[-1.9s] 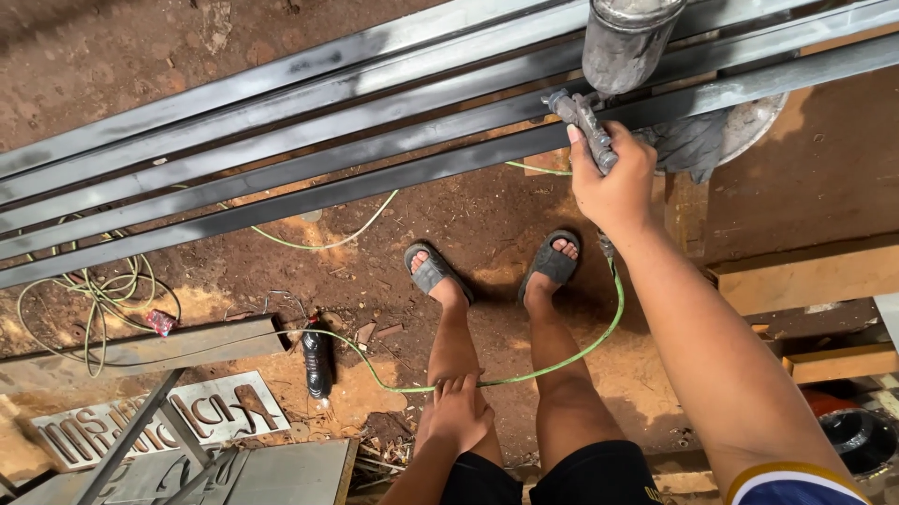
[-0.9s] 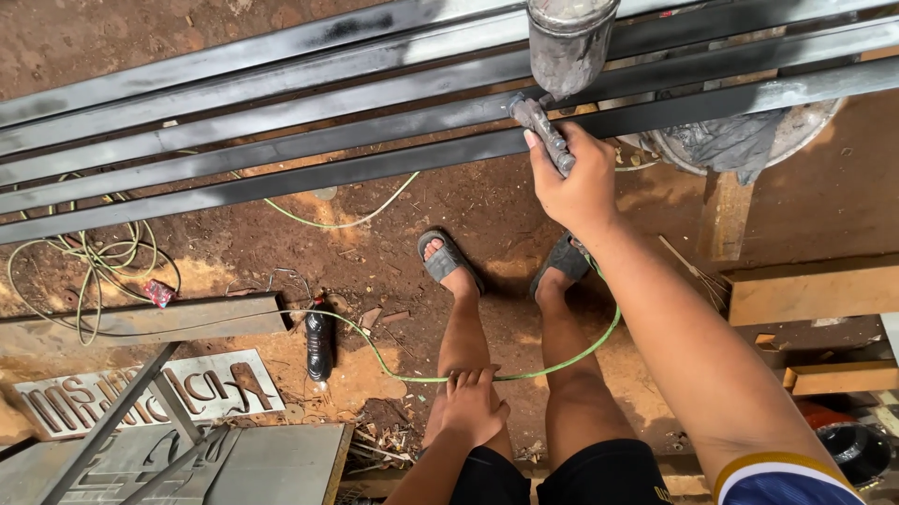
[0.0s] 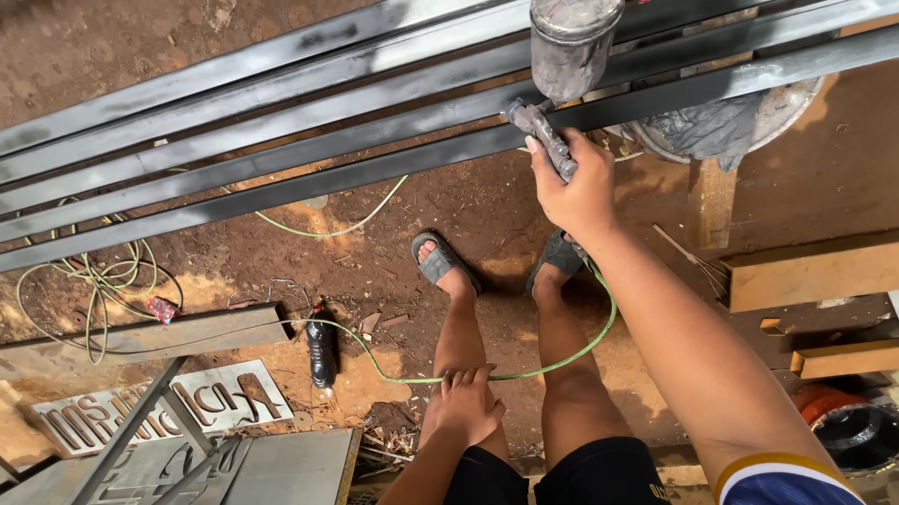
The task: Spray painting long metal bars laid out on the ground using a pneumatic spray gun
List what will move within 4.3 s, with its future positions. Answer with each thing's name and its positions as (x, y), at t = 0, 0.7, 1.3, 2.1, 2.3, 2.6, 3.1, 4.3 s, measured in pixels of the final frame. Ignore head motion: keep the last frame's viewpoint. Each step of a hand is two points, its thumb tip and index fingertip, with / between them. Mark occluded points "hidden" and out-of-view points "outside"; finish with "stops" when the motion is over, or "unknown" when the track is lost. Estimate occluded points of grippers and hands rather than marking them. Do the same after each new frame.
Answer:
grey pneumatic spray gun: (549, 119) (672, 90) (770, 75) (848, 67) (802, 68) (753, 72) (679, 83) (523, 110)
green air hose: (506, 377) (526, 369) (536, 365) (539, 361) (534, 363) (528, 365) (518, 368) (506, 374)
left hand: (500, 402)/(493, 366) (510, 398)/(505, 363) (518, 396)/(513, 361) (520, 398)/(519, 360) (518, 398)/(515, 361) (514, 399)/(511, 361) (509, 399)/(505, 362) (502, 403)/(500, 366)
right hand: (533, 144)/(545, 154) (643, 112)/(648, 124) (742, 86)/(733, 106) (820, 66)/(805, 85) (780, 72)/(768, 88) (729, 77)/(722, 109) (658, 93)/(664, 119) (508, 133)/(521, 140)

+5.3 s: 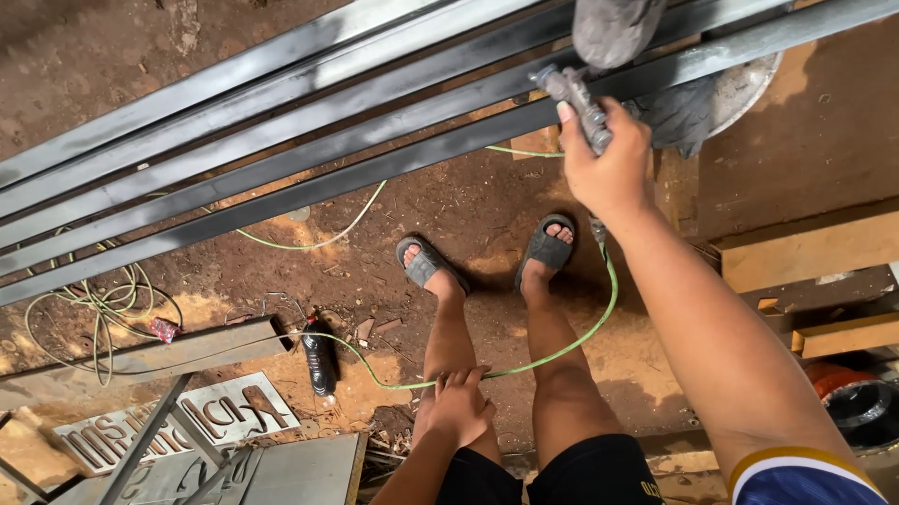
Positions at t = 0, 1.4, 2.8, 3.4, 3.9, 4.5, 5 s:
grey pneumatic spray gun: (586, 90) (656, 60) (324, 123) (397, 101) (484, 79) (611, 44) (724, 12)
green air hose: (500, 373) (511, 366) (469, 375) (478, 374) (491, 371) (503, 360) (519, 326)
left hand: (489, 405)/(488, 369) (496, 400)/(495, 364) (464, 406)/(466, 372) (470, 406)/(473, 372) (483, 406)/(485, 371) (494, 383)/(493, 356) (442, 389)/(424, 391)
right hand: (563, 111)/(570, 123) (631, 74)/(636, 99) (320, 149)/(342, 153) (385, 123)/(407, 133) (466, 91)/(485, 106) (590, 48)/(595, 66) (707, 10)/(716, 35)

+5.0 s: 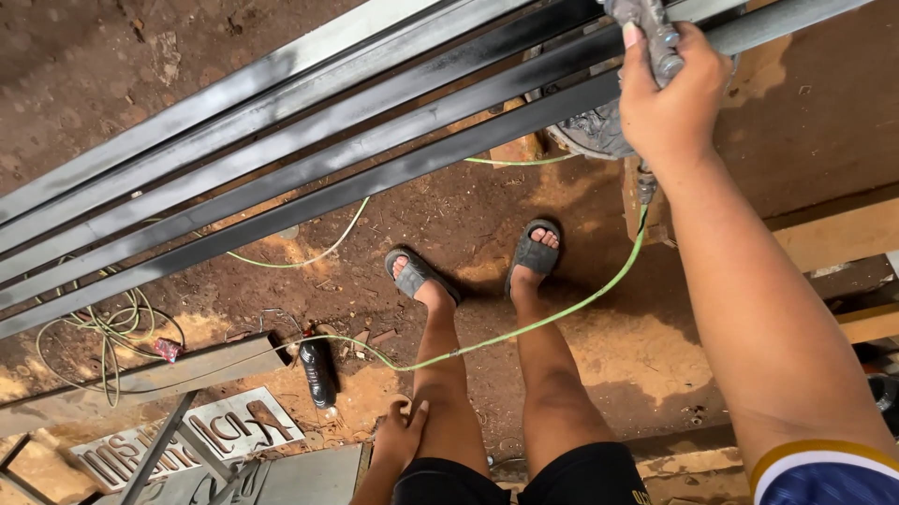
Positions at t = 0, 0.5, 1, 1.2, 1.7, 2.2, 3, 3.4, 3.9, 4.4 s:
grey pneumatic spray gun: (652, 31) (726, 30) (600, 55) (535, 76) (416, 117) (333, 144) (294, 170) (340, 150) (409, 127) (478, 97)
green air hose: (478, 345) (475, 334) (449, 358) (430, 364) (387, 376) (345, 392) (327, 405) (346, 401) (377, 393) (410, 373)
left hand: (424, 403)/(409, 405) (436, 418)/(400, 432) (453, 423)/(404, 417) (452, 419)/(404, 412) (505, 419)/(493, 408) (526, 433)/(507, 437) (525, 450)/(506, 426) (526, 463)/(513, 455) (537, 465)/(522, 463) (539, 464)/(523, 458)
right hand: (634, 30)/(647, 52) outside/(700, 37) (577, 55)/(582, 81) (515, 85)/(525, 103) (401, 136)/(419, 148) (326, 172)/(349, 182) (288, 196)/(304, 198) (331, 174)/(352, 182) (392, 144)/(408, 156) (459, 110)/(468, 122)

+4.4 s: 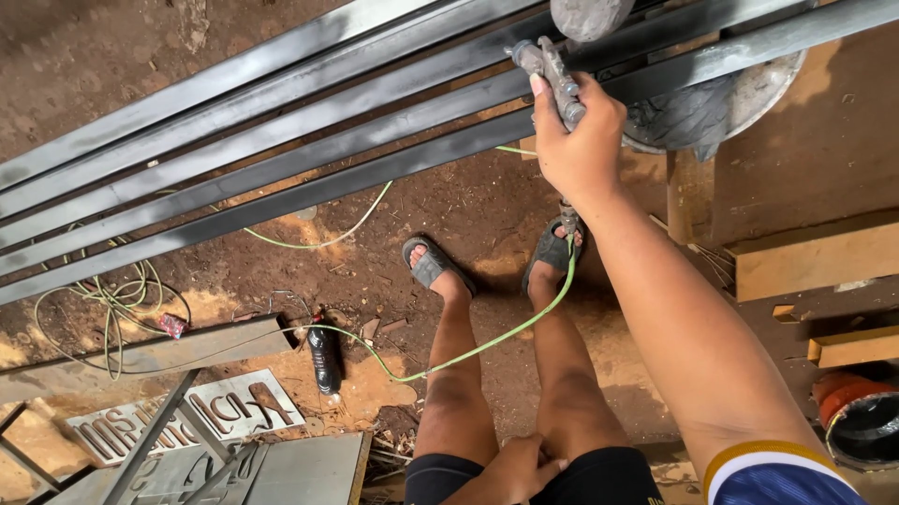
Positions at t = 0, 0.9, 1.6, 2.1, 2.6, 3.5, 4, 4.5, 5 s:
grey pneumatic spray gun: (558, 70) (723, 33) (831, 3) (705, 27) (605, 58) (472, 99) (403, 112) (341, 133) (380, 116)
green air hose: (461, 358) (511, 331) (513, 326) (484, 348) (455, 361) (413, 384) (384, 387) (363, 393) (373, 389)
left hand: (568, 462)/(549, 455) (523, 458)/(509, 446) (501, 426)/(497, 423) (480, 439)/(441, 399) (490, 437)/(425, 397) (483, 437)/(418, 396) stops
right hand: (537, 83)/(542, 98) (697, 23)/(695, 55) outside/(787, 23) (685, 25)/(678, 53) (582, 61)/(589, 84) (456, 113)/(472, 124) (389, 128)/(414, 145) (332, 153)/(358, 163) (365, 131)/(382, 139)

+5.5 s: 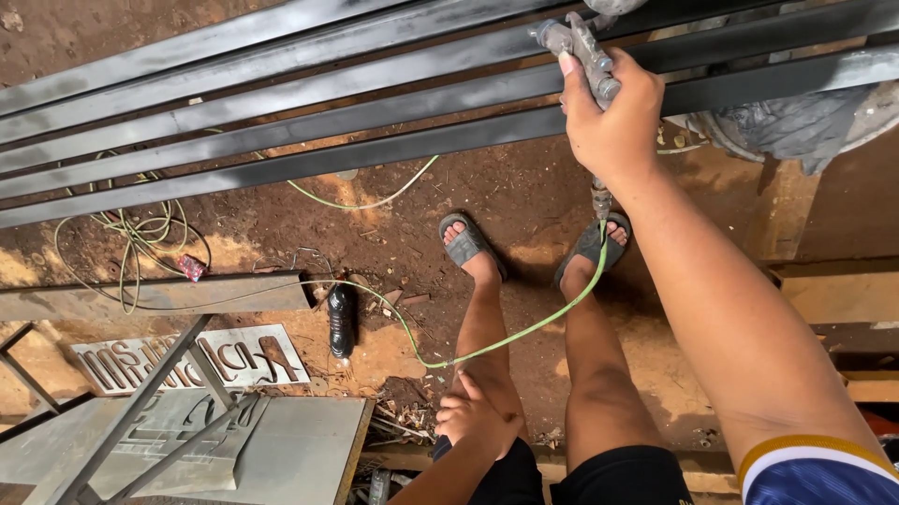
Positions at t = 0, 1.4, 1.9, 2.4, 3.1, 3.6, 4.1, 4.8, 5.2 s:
grey pneumatic spray gun: (587, 50) outside outside outside outside outside outside outside outside
green air hose: (480, 352) (569, 314) (596, 308) (619, 303) (644, 305) (658, 316) (635, 291) (628, 277) (608, 299)
left hand: (523, 417)/(458, 371) (531, 413)/(465, 368) (518, 410)/(459, 363) (477, 372)/(458, 381) (485, 374)/(457, 398) (483, 368)/(455, 384) (513, 382)/(449, 374) (516, 381)/(454, 366) (521, 381)/(460, 369)
right hand: (567, 58)/(574, 85) (779, 8)/(769, 46) outside/(848, 23) outside outside (889, 13)/(848, 51) outside outside outside

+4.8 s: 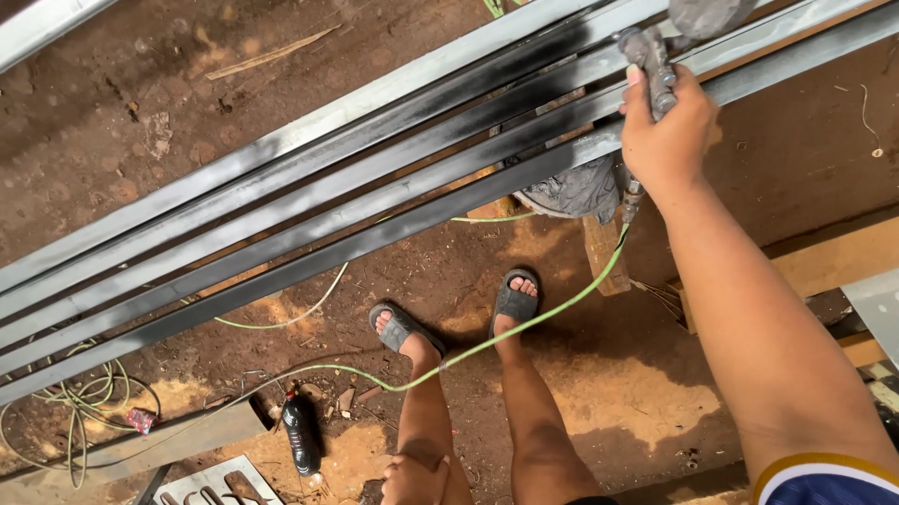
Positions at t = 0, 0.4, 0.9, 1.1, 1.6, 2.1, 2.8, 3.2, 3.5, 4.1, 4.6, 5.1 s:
grey pneumatic spray gun: (657, 65) (613, 81) (533, 110) (509, 118) (457, 147) (395, 173) (314, 209) (275, 224) (253, 237) (267, 239) (371, 199) (518, 120)
green air hose: (457, 359) (442, 384) (414, 396) (403, 401) (382, 417) (355, 432) (322, 452) (308, 458) (296, 463) (300, 459) (345, 438) (389, 383)
left hand: (449, 462)/(389, 464) (448, 463)/(390, 466) (442, 467)/(387, 470) (441, 468)/(386, 471) (437, 471)/(382, 472) (434, 473)/(381, 475) (432, 475)/(380, 476) (430, 476)/(380, 476) (429, 475)/(378, 476) (426, 474)/(377, 476) (432, 471)/(380, 473) (437, 468)/(382, 469)
right hand: (636, 71)/(639, 86) (594, 90)/(596, 118) (517, 117)/(524, 143) (494, 127)/(503, 150) (440, 155)/(454, 178) (380, 181)/(398, 199) (300, 220)/(325, 232) (264, 238)/(289, 249) (241, 251)/(270, 260) (259, 257)/(276, 256) (359, 210)/(382, 226) (501, 129)/(510, 128)

